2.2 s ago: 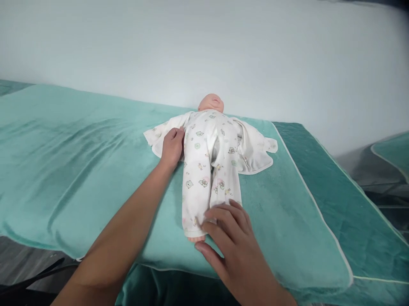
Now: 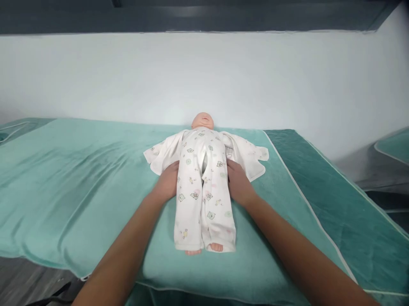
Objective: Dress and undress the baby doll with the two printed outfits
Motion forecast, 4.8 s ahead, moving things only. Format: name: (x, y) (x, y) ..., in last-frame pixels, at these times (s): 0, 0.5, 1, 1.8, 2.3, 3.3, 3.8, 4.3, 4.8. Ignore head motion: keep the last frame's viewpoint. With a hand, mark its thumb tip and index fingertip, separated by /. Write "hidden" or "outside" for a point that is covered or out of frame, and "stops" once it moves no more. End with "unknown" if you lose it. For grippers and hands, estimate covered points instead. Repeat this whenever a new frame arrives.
white printed baby shirt: (236, 149) (236, 149) (236, 149) (233, 154) (207, 149) (202, 160) stops
white printed baby pants: (204, 189) (203, 182) (203, 187) (201, 203) stops
left hand: (191, 176)/(195, 171) (191, 175)/(191, 173) (184, 172)/(183, 177) (162, 167)/(164, 165) (155, 166)/(152, 168) (199, 126)/(202, 129) (201, 122)/(201, 124) (202, 126)/(201, 126) (202, 128)/(200, 122)
right hand: (222, 175)/(214, 168) (215, 174)/(210, 171) (215, 186)/(212, 185) (255, 168)/(262, 167) (210, 167)/(211, 169) (201, 130)/(210, 133) (205, 123)/(208, 129) (205, 126)/(203, 127) (201, 131)/(203, 128)

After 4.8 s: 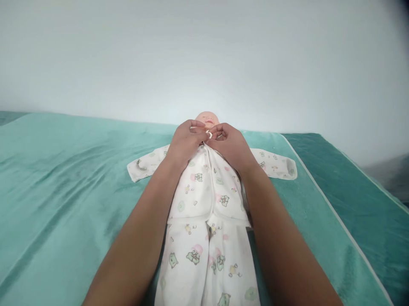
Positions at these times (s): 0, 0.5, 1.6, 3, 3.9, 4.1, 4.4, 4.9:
white printed baby shirt: (208, 182) (208, 183) (207, 186) (207, 187) (206, 187) (204, 188) (204, 189) (202, 191)
left hand: (210, 137)/(206, 128) (209, 140)/(210, 129) (198, 145)/(211, 133) (209, 151)/(204, 160) (203, 156)/(205, 163) (201, 156)/(202, 159) (204, 175)/(205, 176) (208, 177)/(203, 178)
right hand: (207, 142)/(210, 136) (207, 144)/(211, 135) (207, 158)/(216, 159) (212, 156)/(212, 154) (206, 166)/(209, 152) (213, 180)/(225, 183) (209, 177)/(229, 190) (199, 171)/(218, 184)

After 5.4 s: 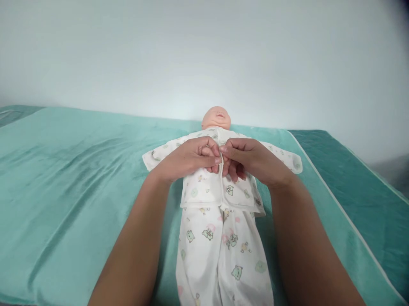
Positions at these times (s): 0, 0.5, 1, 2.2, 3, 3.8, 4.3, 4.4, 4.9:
white printed baby shirt: (220, 174) (219, 175) (219, 175) (217, 176) (216, 171) (219, 165) (221, 166) (222, 169) (227, 182)
left hand: (224, 162)/(219, 159) (227, 161)/(215, 161) (215, 164)/(215, 161) (213, 167)/(209, 160) (189, 140)/(197, 137) (147, 166)/(149, 149) (140, 160)/(142, 142) (147, 164)/(154, 144) (167, 266)/(176, 242)
right hand: (217, 147)/(226, 165) (218, 145)/(227, 162) (218, 151)/(226, 162) (219, 161)/(216, 157) (228, 136)/(225, 132) (278, 175)/(287, 163) (288, 172)/(291, 161) (282, 179)/(286, 163) outside/(279, 293)

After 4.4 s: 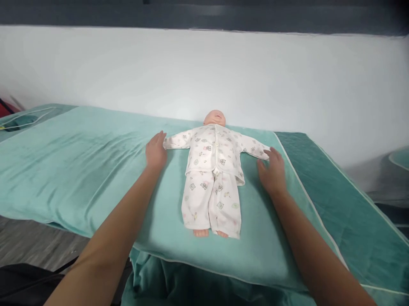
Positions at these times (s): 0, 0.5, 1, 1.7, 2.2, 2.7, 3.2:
left hand: (161, 148)/(167, 134) (175, 206)/(181, 193) (191, 225)/(190, 225) (186, 236)/(187, 223) (214, 237)/(222, 228) (209, 241)/(214, 240) (197, 238)/(205, 240)
right hand: (258, 161)/(262, 151) (240, 233)/(242, 214) (211, 229)/(209, 226) (242, 242)/(240, 225) (232, 235)/(231, 229) (238, 246)/(237, 247) (237, 244)/(237, 241)

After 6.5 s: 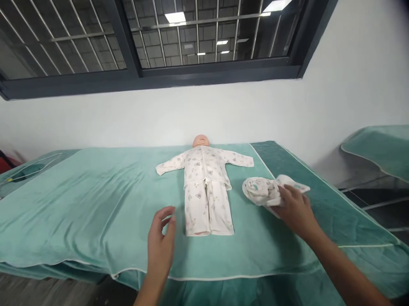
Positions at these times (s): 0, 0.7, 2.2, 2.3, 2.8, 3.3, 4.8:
white outfit with teal print: (273, 191) (285, 202) stops
left hand: (174, 216)/(172, 210) (198, 148)/(201, 145) (198, 150)/(203, 147) (198, 149)/(204, 147) (199, 149)/(205, 148) (200, 149)/(203, 148) (200, 153)/(203, 151)
right hand: (270, 201)/(278, 188) (213, 162)/(210, 155) (205, 151)/(201, 149) (205, 151)/(202, 149) (205, 151)/(202, 146) (205, 151)/(203, 147) (210, 151)/(205, 153)

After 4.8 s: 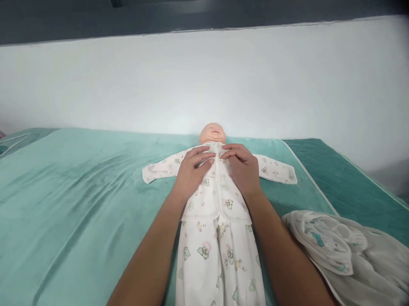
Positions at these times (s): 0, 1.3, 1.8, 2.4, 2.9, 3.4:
left hand: (213, 160)/(218, 157) (210, 161)/(220, 158) (222, 176)/(217, 179) (215, 179)/(215, 180) (216, 177)/(221, 177) (221, 177)/(218, 182)
right hand: (231, 157)/(222, 160) (229, 158)/(225, 159) (230, 154)/(227, 152) (214, 159)/(214, 179) (215, 158)/(210, 173) (216, 157)/(215, 173)

